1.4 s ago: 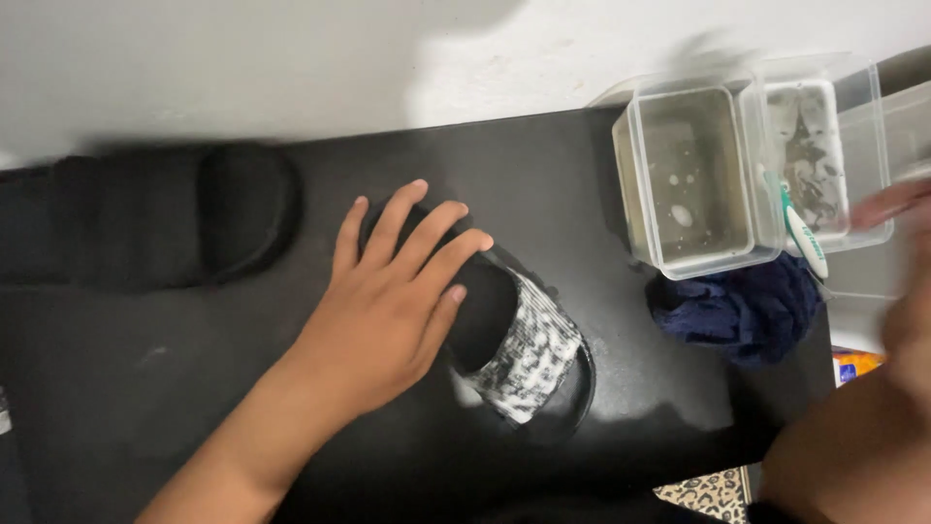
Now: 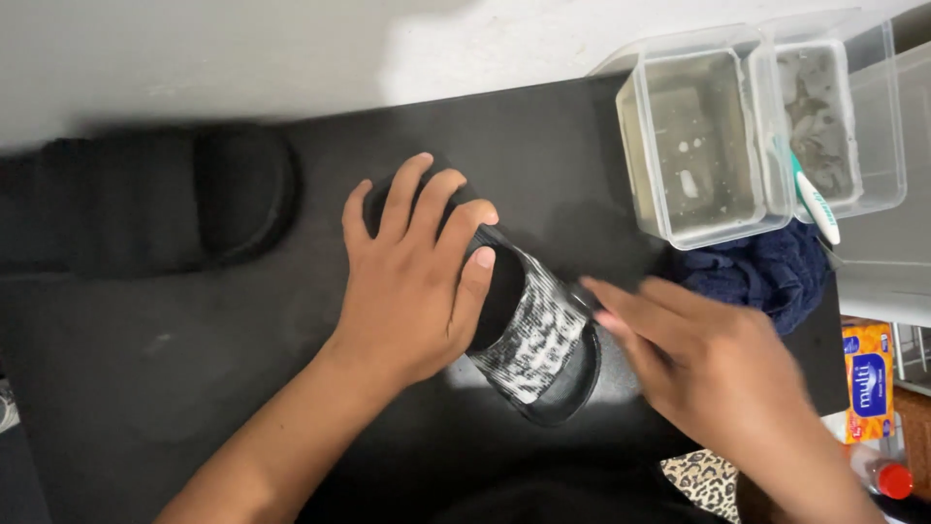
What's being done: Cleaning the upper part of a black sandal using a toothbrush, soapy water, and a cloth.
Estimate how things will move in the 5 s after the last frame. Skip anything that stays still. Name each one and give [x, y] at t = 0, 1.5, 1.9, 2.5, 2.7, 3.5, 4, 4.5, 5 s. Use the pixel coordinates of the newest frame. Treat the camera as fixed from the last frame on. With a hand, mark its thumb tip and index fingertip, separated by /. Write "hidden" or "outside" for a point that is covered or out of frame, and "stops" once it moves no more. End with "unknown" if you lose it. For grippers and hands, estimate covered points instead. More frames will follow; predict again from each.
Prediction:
black slide sandal with soapy strap: [498, 298] [462, 321] [445, 330] [441, 315] [443, 310] [472, 305] [474, 301] [492, 303] [493, 330]
black toothbrush: [599, 307] [523, 392] [507, 397] [519, 376] [545, 368] [547, 381] [537, 401] [587, 316] [585, 342]
left hand: [482, 250]/[485, 221] [498, 265]/[490, 270] [511, 272]/[488, 273] [500, 481]/[350, 380] [502, 434]/[372, 361] [516, 441]/[376, 326] [519, 434]/[387, 327] [529, 432]/[412, 336] [546, 475]/[416, 380]
right hand: [611, 324]/[588, 282] [540, 388]/[526, 364] [524, 385]/[513, 358] [525, 384]/[514, 353] [534, 379]/[532, 347] [553, 373]/[572, 331] [550, 396]/[566, 362] [580, 362]/[608, 323] [575, 376]/[590, 329]

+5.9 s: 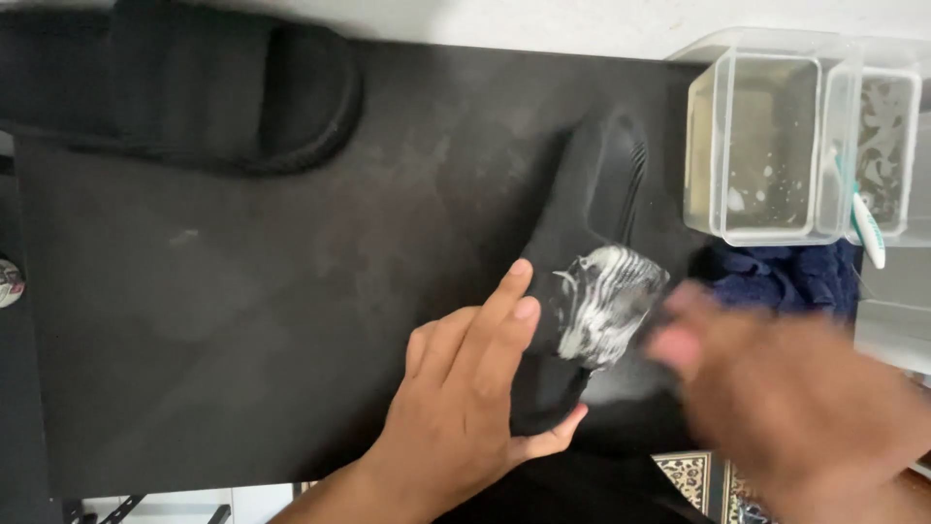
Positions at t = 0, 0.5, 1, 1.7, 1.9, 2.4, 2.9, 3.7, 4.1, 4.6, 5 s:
black slide sandal with soapy strap: [582, 269] [602, 263] [599, 252] [598, 256] [598, 255] [601, 254] [599, 250] [598, 246] [596, 247] stops
black toothbrush: [658, 314] [630, 352] [673, 271] [667, 297] [607, 343] [697, 294] [706, 238] [746, 255] [678, 299] [690, 292] [652, 338]
left hand: [590, 391]/[526, 312] [575, 360]/[564, 319] [568, 369]/[565, 323] [581, 363]/[549, 312] [579, 355]/[544, 303] [577, 357]/[557, 322] [571, 354]/[556, 319] [570, 351]/[550, 313] [575, 354]/[544, 300] [571, 364]/[532, 283] [575, 364]/[525, 275]
right hand: [655, 379]/[669, 310] [654, 374]/[656, 319] [720, 251]/[641, 239] [669, 317]/[672, 264] [663, 430]/[632, 306] [682, 305]/[652, 263] [687, 213]/[625, 231] [682, 265]/[604, 275] [692, 289]/[621, 286] [709, 283]/[631, 272] [746, 328]/[676, 301]

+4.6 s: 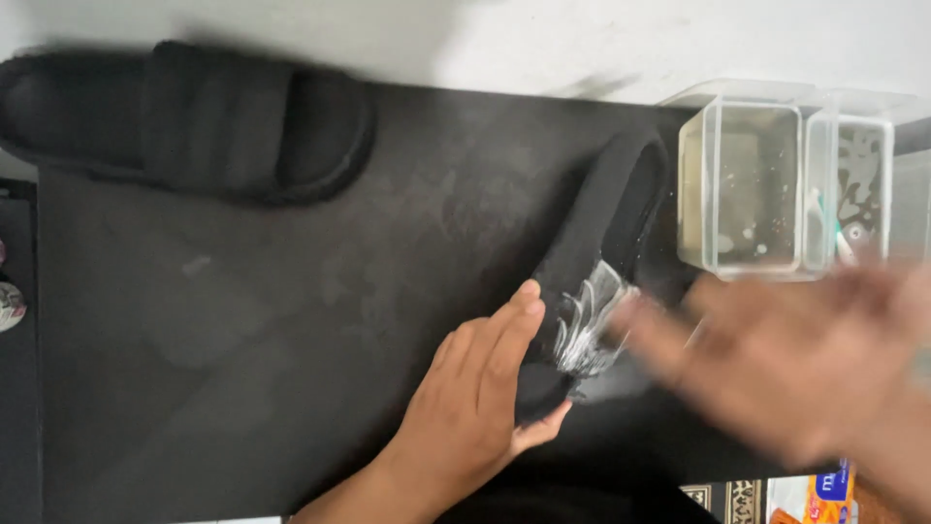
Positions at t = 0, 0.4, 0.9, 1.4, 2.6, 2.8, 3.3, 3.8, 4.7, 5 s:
black slide sandal with soapy strap: [592, 274] [590, 273] [578, 271] [581, 272] [578, 275] [576, 276] [572, 270] [573, 274] stops
black toothbrush: [684, 323] [648, 367] [701, 285] [632, 346] [632, 386] [636, 391] [694, 293] [653, 348] [643, 324] [668, 395]
left hand: [570, 391]/[534, 312] [575, 391]/[527, 304] [572, 399]/[506, 287] [575, 398]/[508, 291] [584, 398]/[502, 299] [582, 396]/[500, 298] [578, 399]/[495, 290] [575, 394]/[494, 288] [576, 414]/[479, 275] [567, 413]/[475, 270]
right hand: [701, 315]/[628, 303] [736, 358]/[670, 332] [653, 285]/[640, 279] [634, 333]/[600, 309] [647, 383]/[587, 327] [650, 416]/[598, 319] [620, 298]/[640, 270] [617, 318]/[618, 320] [693, 322]/[649, 298] [648, 379]/[627, 348]

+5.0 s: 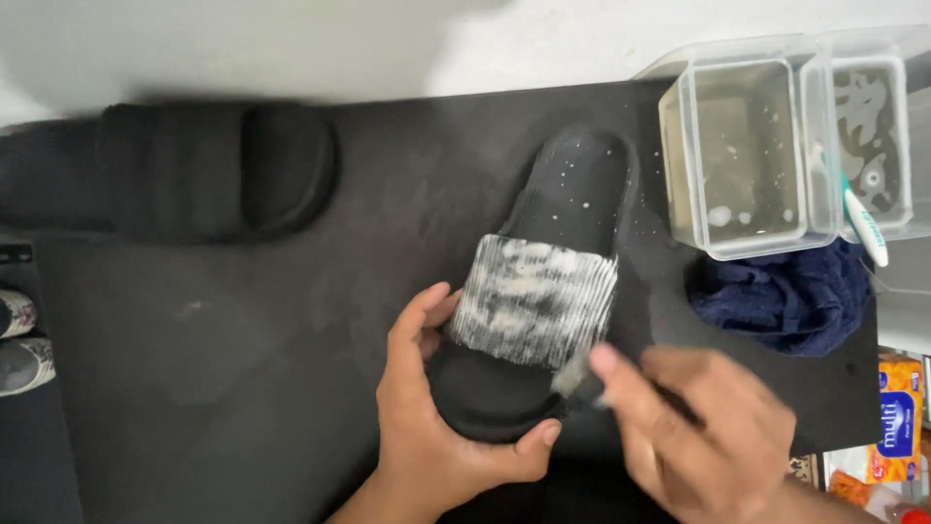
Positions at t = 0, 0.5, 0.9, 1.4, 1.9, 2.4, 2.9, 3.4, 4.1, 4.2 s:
black toothbrush: [658, 393] [643, 270] [643, 291] [622, 340] [634, 314] [600, 358] [585, 404] [641, 266] [656, 259] [656, 261]
left hand: [550, 423]/[441, 287] [549, 421]/[442, 282] [540, 421]/[441, 281] [538, 415]/[440, 281] [527, 411]/[437, 282] [530, 412]/[435, 284] [519, 404]/[430, 281] [526, 410]/[436, 282] [534, 417]/[443, 285] [543, 421]/[447, 284]
right hand: [637, 376]/[609, 348] [656, 286]/[643, 248] [651, 300]/[654, 259] [650, 332]/[638, 294] [656, 345]/[628, 330] [640, 369]/[616, 337] [619, 370]/[601, 350] [648, 287]/[654, 243] [662, 291]/[663, 248] [668, 279]/[667, 236]

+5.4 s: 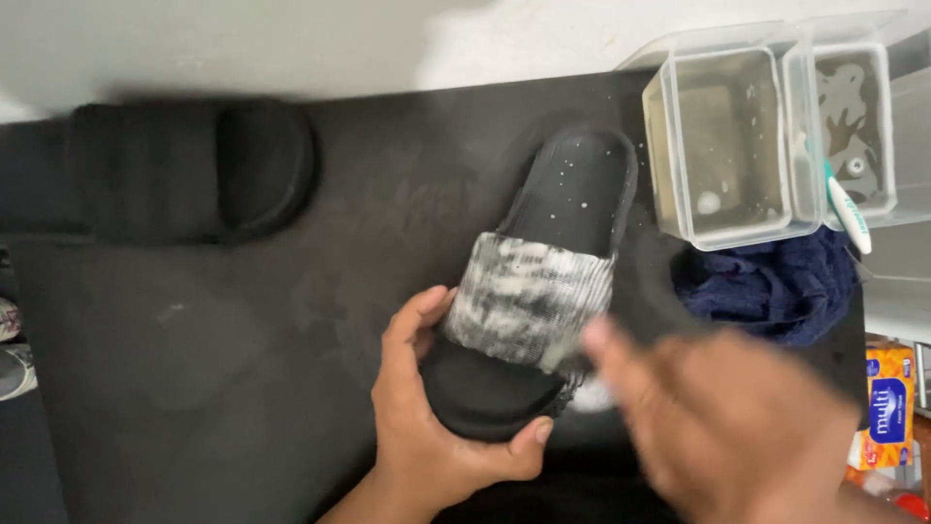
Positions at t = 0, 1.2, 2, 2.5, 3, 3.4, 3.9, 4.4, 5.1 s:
black toothbrush: [585, 358] [586, 355] [580, 359] [564, 367] [587, 328] [579, 329] [569, 357] [561, 355] [665, 350]
left hand: [543, 419]/[439, 294] [564, 408]/[462, 305] [564, 404]/[470, 315] [564, 400]/[472, 320] [571, 404]/[483, 320] [568, 401]/[484, 323] [569, 396]/[495, 328] [569, 390]/[499, 321] [499, 372]/[498, 318]
right hand: [648, 372]/[609, 306] [655, 399]/[597, 325] [643, 366]/[593, 323] [645, 372]/[584, 325] [635, 385]/[576, 341] [653, 379]/[581, 325] [644, 372]/[577, 326] [644, 363]/[580, 317] [609, 365]/[601, 327]

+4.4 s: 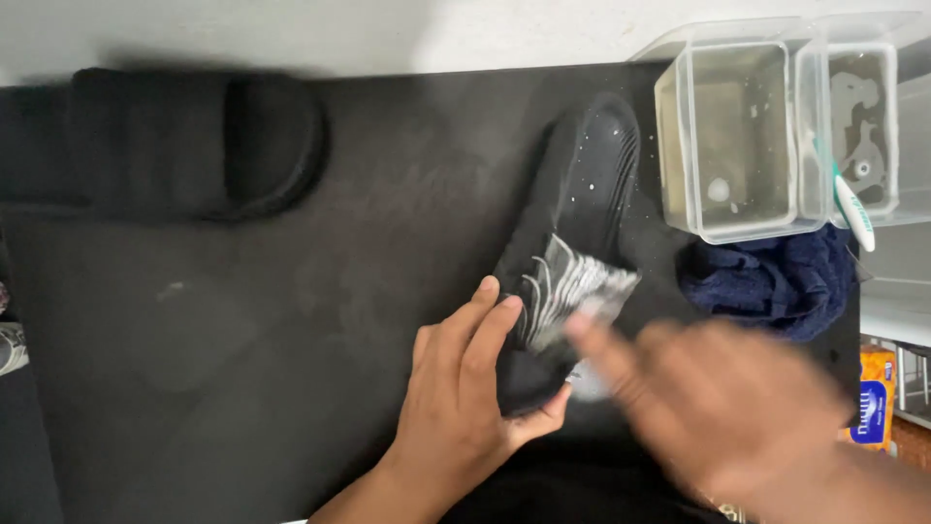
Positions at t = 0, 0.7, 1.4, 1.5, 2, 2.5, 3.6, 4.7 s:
black toothbrush: [570, 342] [676, 340] [707, 289] [678, 320] [707, 248] [690, 221] [657, 281] [701, 256]
left hand: [574, 378]/[509, 306] [508, 357]/[509, 302] [477, 370]/[521, 327] [477, 368]/[519, 326] [477, 369]/[524, 327] [484, 371]/[523, 325] [496, 372]/[517, 329] [481, 365]/[500, 325]
right hand: [653, 353]/[591, 304] [618, 353]/[612, 315] [619, 348]/[624, 288] [662, 301]/[623, 302] [644, 267]/[627, 251] [638, 226]/[625, 237] [624, 253]/[594, 276] [675, 263]/[623, 243]

